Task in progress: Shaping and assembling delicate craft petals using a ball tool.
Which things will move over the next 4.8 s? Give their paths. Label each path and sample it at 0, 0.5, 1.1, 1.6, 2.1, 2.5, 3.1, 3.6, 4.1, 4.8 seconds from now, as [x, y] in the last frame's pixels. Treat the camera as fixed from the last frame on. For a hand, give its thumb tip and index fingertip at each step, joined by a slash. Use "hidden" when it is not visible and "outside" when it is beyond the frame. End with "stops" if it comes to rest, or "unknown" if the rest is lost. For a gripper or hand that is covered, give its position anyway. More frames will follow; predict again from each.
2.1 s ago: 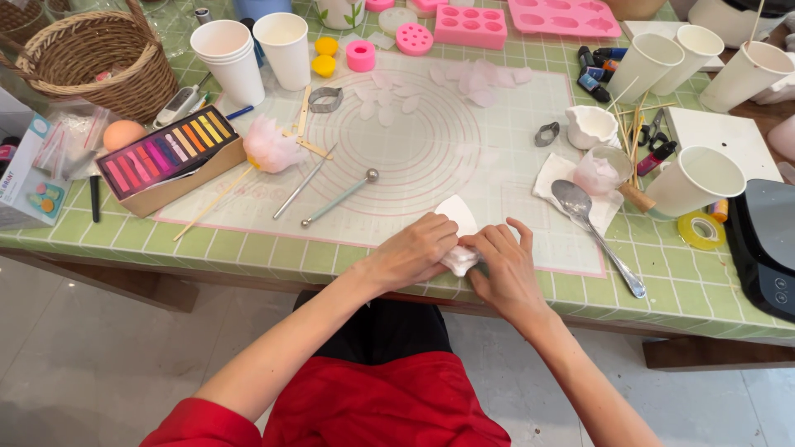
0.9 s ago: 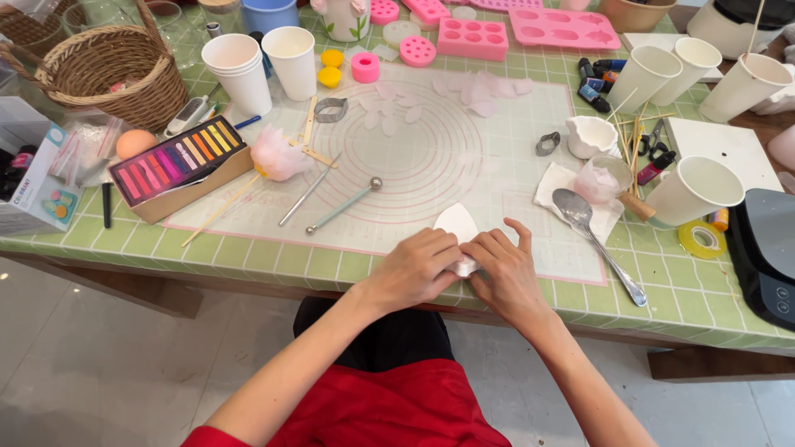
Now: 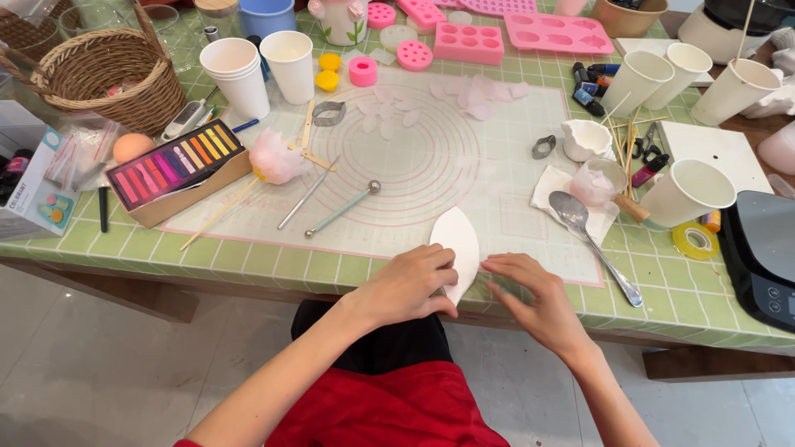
ball tool with teal handle: [342, 210] [342, 210] [342, 210] [342, 210] [342, 210] [342, 210] [360, 193] [477, 257] [475, 246] [472, 250]
translucent pale pink petal: hidden [455, 274] [452, 273] [522, 272] [499, 290] [491, 269] [506, 253] [505, 253] [504, 254] [505, 260]
left hand: [454, 316]/[446, 289] [444, 225]/[439, 242] [446, 224]/[439, 240] [468, 267]/[470, 259] [496, 277]/[492, 272] [446, 216]/[450, 195] [356, 202]/[353, 201] [473, 267]/[459, 262] [473, 252]/[453, 255] [464, 258]/[449, 255]
right hand: [493, 291]/[484, 265] [482, 270]/[478, 266] [465, 269]/[453, 278] [531, 288]/[517, 294] [534, 235]/[468, 235] [540, 221]/[464, 201] [551, 210]/[489, 193] [552, 214]/[490, 195] [557, 215]/[494, 206] [562, 216]/[485, 201]

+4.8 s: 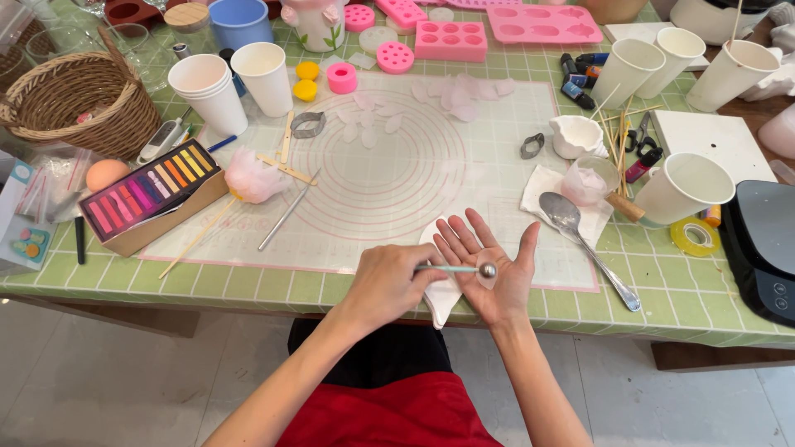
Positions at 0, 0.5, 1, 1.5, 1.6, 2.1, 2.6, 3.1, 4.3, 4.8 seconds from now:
ball tool with teal handle: [448, 268] [450, 261] [456, 276] [455, 265] [455, 265] [457, 260] [447, 263] [450, 262] [456, 304] [449, 289]
left hand: [443, 275]/[428, 271] [449, 261]/[431, 262] [458, 281]/[441, 275] [459, 267]/[439, 270] [460, 265]/[437, 273] [448, 258]/[440, 273] [447, 262]/[428, 269] [445, 259]/[432, 278] [457, 308]/[444, 310] [438, 294]/[438, 301]
right hand: [543, 225]/[465, 211] [542, 223]/[466, 210] [550, 226]/[464, 209] [554, 229]/[469, 212] [554, 229]/[469, 213] [555, 229]/[470, 211] [555, 229]/[469, 212] [554, 229]/[467, 214] [557, 234]/[470, 212] [559, 234]/[468, 209]

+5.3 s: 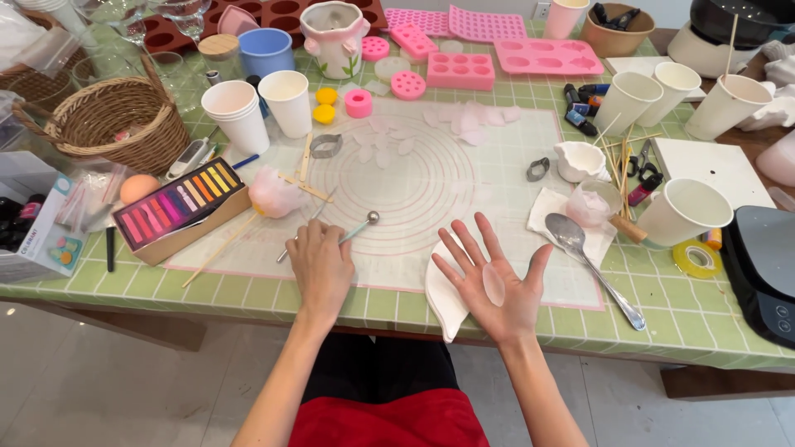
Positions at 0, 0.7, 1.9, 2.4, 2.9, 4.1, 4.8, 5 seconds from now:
ball tool with teal handle: [344, 238] [331, 244] [331, 244] [331, 244] [331, 244] [343, 239] [448, 299] [453, 306]
translucent pale pink petal: [493, 286] [460, 272] [442, 270] [443, 273] [445, 273] [494, 286] stops
left hand: [349, 241]/[342, 238] [456, 265]/[446, 266] [430, 253]/[436, 254] [431, 254]/[433, 255] [433, 251]/[434, 252] [366, 243]/[351, 229] [434, 311]/[430, 307] [437, 325]/[439, 317]
right hand: [556, 244]/[474, 215] [517, 229]/[447, 218] [453, 268]/[438, 264] [453, 272]/[443, 264] [464, 272]/[441, 259] [535, 242]/[469, 229] [522, 236]/[457, 238] [530, 238]/[466, 239]

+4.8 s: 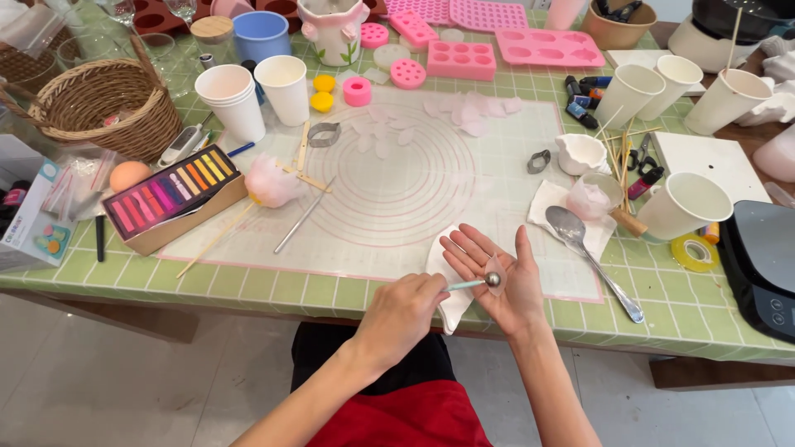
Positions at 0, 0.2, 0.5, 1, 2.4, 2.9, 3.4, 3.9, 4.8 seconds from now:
ball tool with teal handle: [455, 287] [458, 293] [454, 285] [458, 287] [345, 222] [335, 230] stops
translucent pale pink petal: [494, 276] [497, 277] [496, 275] [500, 276] [490, 266] [473, 252] [455, 238] [458, 234] [357, 95]
left hand: [439, 299]/[435, 295] [441, 313]/[443, 305] [447, 292]/[440, 292] [452, 295]/[441, 299] [349, 225]/[343, 224] [464, 257]/[461, 246] [451, 227]/[444, 226] [451, 219]/[456, 213] [358, 81]/[357, 80]
right hand: [527, 225]/[461, 227] [535, 228]/[469, 228] [539, 221]/[465, 227] [544, 220]/[467, 227] [523, 213]/[459, 208] [487, 209]/[428, 216] [465, 244]/[450, 237] [466, 243]/[450, 242] [512, 241]/[496, 233]

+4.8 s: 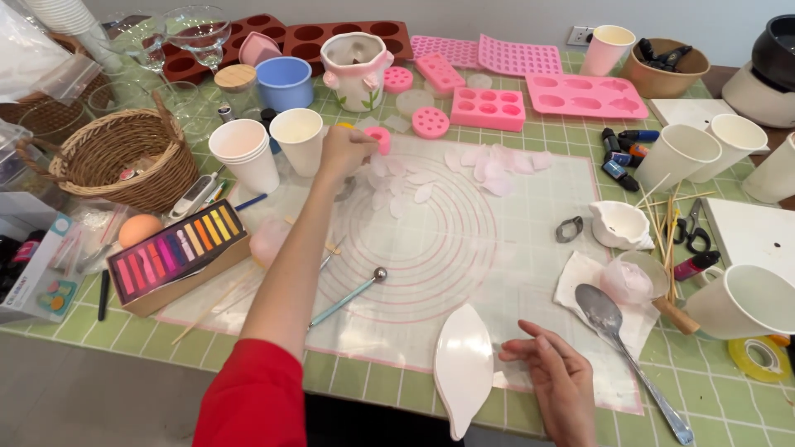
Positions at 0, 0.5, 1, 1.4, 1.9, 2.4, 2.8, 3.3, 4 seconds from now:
white leaf-shaped silicone veiner mold: [463, 368] [463, 368] [463, 368] [463, 368] [463, 368] [463, 368] [463, 368] [472, 354] [486, 358]
translucent pale pink petal: [376, 155] [374, 172] stops
translucent pale pink petal: hidden hidden hidden hidden hidden hidden hidden [444, 337] [470, 393]
left hand: [376, 146]/[375, 145] [361, 137]/[364, 134] [457, 242]/[461, 235] [494, 287]/[504, 290] [490, 303]/[501, 307] [496, 293]/[501, 295] [497, 309]/[502, 310] [445, 319]/[446, 304] [475, 400]/[476, 392]
right hand: [542, 341]/[523, 325] [530, 343]/[518, 325] outside/[468, 396] outside/[468, 415] outside/[470, 420] outside/[471, 425] outside/[470, 423] [504, 381]/[491, 376] [535, 337]/[516, 344]

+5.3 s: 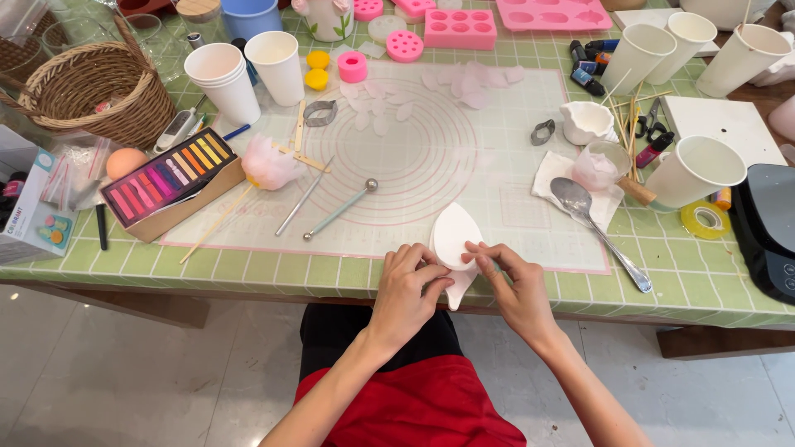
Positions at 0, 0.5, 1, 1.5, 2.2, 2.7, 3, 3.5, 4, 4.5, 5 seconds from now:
left hand: [450, 283]/[449, 273] [436, 284]/[442, 267] [446, 295]/[441, 288] [469, 296]/[455, 280] [463, 290]/[457, 277] [454, 285]/[448, 276] [442, 286]/[447, 265] [440, 293]/[444, 280] [444, 304]/[449, 285] [460, 309]/[453, 289] [462, 309]/[461, 288]
right hand: [480, 259]/[473, 260] [467, 285]/[463, 274] [470, 275]/[466, 269] [489, 237]/[478, 244] [485, 245]/[476, 249] [485, 252]/[478, 255] [471, 274]/[464, 270] [459, 310]/[458, 291] [468, 310]/[460, 284] [468, 296]/[465, 292] [471, 302]/[486, 271]

